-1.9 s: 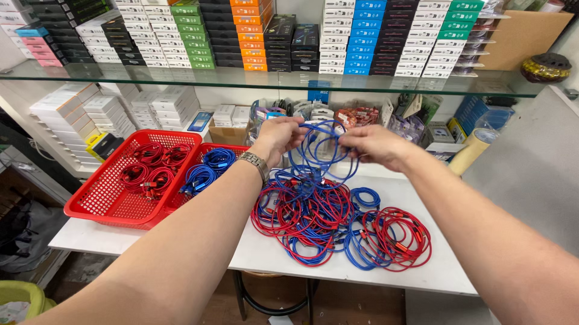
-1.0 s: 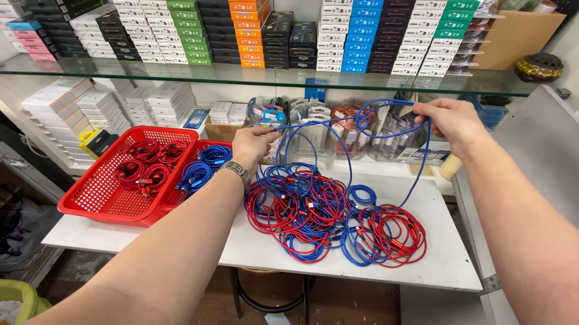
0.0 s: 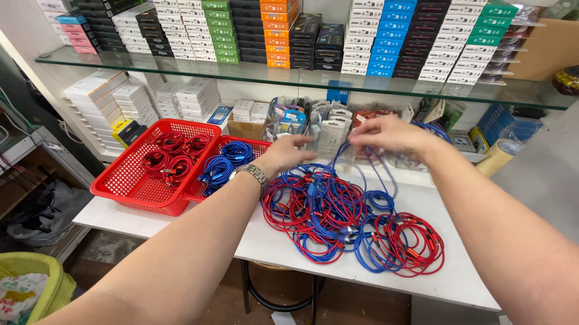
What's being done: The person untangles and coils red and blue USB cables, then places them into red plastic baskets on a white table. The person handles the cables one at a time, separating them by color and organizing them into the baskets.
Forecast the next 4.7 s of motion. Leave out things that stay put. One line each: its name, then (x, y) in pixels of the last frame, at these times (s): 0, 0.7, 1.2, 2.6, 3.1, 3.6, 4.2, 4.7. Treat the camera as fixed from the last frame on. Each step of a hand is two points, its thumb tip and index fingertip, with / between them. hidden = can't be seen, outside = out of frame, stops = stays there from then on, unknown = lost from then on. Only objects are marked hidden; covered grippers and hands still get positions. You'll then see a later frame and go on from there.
blue USB cable: (366, 153) (388, 136) (423, 142) (382, 184) (420, 104) (390, 132) (375, 113) (345, 107)
left hand: (318, 156)/(314, 140) (244, 127)/(248, 128) (276, 147)/(281, 151) (329, 102)/(335, 104) (370, 160)/(372, 153) (381, 129)/(380, 128) (340, 139)/(348, 138) (335, 73)/(346, 70)
right hand: (351, 137)/(349, 139) (467, 113)/(465, 115) (538, 100)/(524, 108) (442, 203)/(445, 198) (443, 113)/(430, 117) (401, 142)/(390, 151) (414, 121)/(403, 126) (339, 177)/(327, 182)

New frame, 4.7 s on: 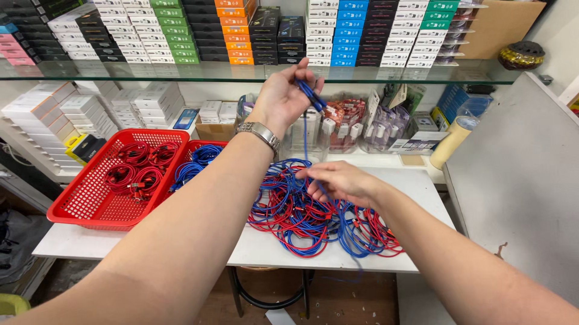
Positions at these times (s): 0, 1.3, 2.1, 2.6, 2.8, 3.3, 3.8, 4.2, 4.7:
blue USB cable: (308, 101) (315, 142) (286, 153) (293, 133) (287, 161) (312, 117) (298, 161) (296, 131) (281, 132)
left hand: (295, 68)/(305, 63) (306, 134)/(305, 150) (276, 151)/(274, 165) (291, 104)/(304, 110) (288, 154)/(282, 163) (299, 89)/(311, 91) (309, 152)/(301, 167) (295, 101)/(301, 109) (290, 131)/(281, 140)
right hand: (311, 172)/(300, 178) (338, 137)/(335, 149) (313, 144)/(312, 155) (292, 172)/(282, 184) (311, 170)/(304, 182) (323, 153)/(311, 155) (335, 148)/(330, 156) (300, 154)/(299, 155) (294, 147)/(289, 146)

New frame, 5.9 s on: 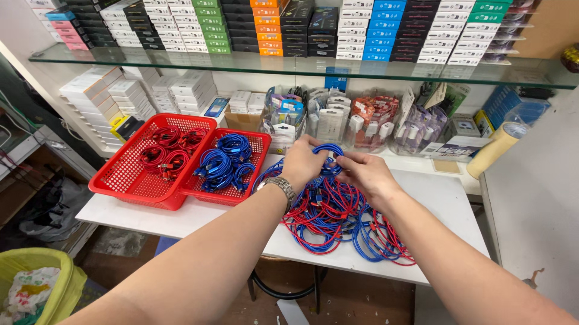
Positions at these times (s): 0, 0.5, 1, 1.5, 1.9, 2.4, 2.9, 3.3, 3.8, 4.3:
blue USB cable: (328, 158) (273, 160) (208, 158) (210, 156) (225, 161) (247, 168) stops
blue USB cable: hidden hidden hidden hidden hidden (308, 193) (311, 160) (309, 103) (301, 148) (346, 131)
left hand: (325, 152)/(315, 145) (268, 161)/(269, 160) (240, 177)/(242, 179) (245, 177)/(245, 180) (258, 154)/(259, 161) (305, 195)/(305, 191) (309, 175)/(298, 166) (310, 127)/(310, 117) (265, 114)/(273, 116) (341, 150)/(338, 164)
right hand: (341, 159)/(336, 156) (296, 162)/(294, 163) (249, 165)/(252, 160) (254, 167)/(256, 165) (273, 164)/(275, 156) (315, 203)/(310, 187) (323, 152)/(319, 147) (349, 104)/(341, 103) (392, 159)/(390, 162) (341, 120)/(333, 121)

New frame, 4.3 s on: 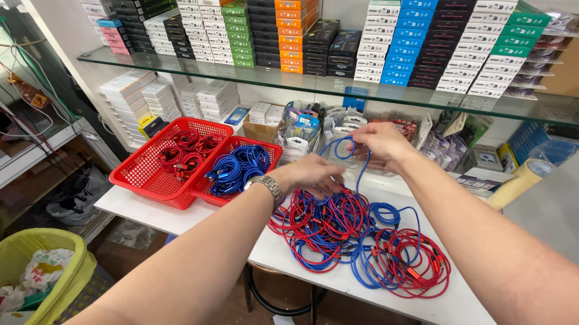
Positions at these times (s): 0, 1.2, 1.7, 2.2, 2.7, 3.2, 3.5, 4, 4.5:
blue USB cable: (351, 150) (334, 143) (322, 128) (312, 125) (314, 114) (328, 138) (285, 133) (314, 155) (300, 151)
left hand: (343, 168)/(341, 181) (327, 137)/(327, 146) (315, 126)/(316, 137) (302, 122)/(306, 135) (307, 106)/(308, 120) (322, 130)/(321, 145) (253, 111)/(259, 118) (312, 131)/(320, 141) (273, 125)/(280, 125)
right hand: (347, 139)/(340, 140) (347, 149)/(338, 155) (335, 133)/(329, 138) (343, 125)/(341, 134) (337, 128)/(340, 141) (343, 134)/(334, 137) (398, 150)/(394, 159) (336, 166)/(330, 157) (385, 187)/(385, 194)

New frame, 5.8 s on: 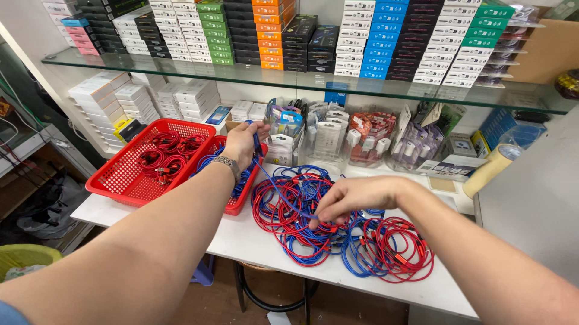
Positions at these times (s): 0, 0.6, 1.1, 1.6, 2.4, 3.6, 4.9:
blue USB cable: (260, 158) (334, 137) (291, 172) (289, 132) (283, 127) (296, 169) (301, 178)
left hand: (255, 122)/(264, 123) (322, 105)/(332, 115) (280, 175)/(275, 183) (286, 108)/(296, 110) (276, 100)/(288, 103) (287, 168)/(283, 188) (310, 153)/(307, 164)
right hand: (322, 221)/(315, 228) (364, 134)/(359, 133) (319, 159)/(316, 169) (300, 184)/(290, 191) (300, 179)/(293, 181) (320, 159)/(316, 167) (313, 164)/(302, 161)

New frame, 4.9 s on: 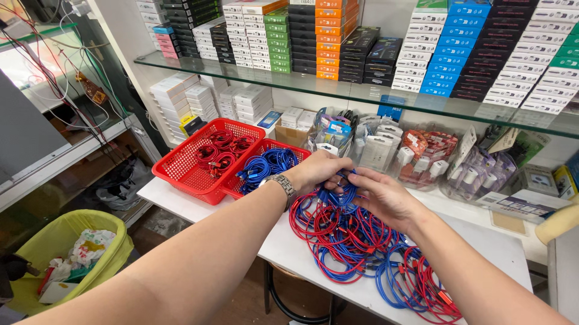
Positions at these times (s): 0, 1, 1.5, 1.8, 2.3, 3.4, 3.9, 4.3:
blue USB cable: (340, 188) (358, 192) (363, 198) (356, 196) (296, 176) (280, 180) (280, 180) hidden
red USB cable: hidden hidden hidden hidden hidden (370, 206) (384, 170) (444, 124)
left hand: (354, 164)/(348, 174) (364, 184)/(361, 184) (373, 189)/(367, 185) (352, 185)/(351, 180) (286, 170)/(283, 168) (325, 174)/(322, 176) (353, 194)/(349, 174) (342, 151)/(337, 150)
right hand: (355, 176)/(343, 170) (363, 190)/(362, 189) (380, 186)/(371, 187) (374, 187)/(369, 186) (309, 170)/(309, 167) (383, 212)/(401, 208) (404, 154)/(392, 158) (542, 90)/(525, 92)

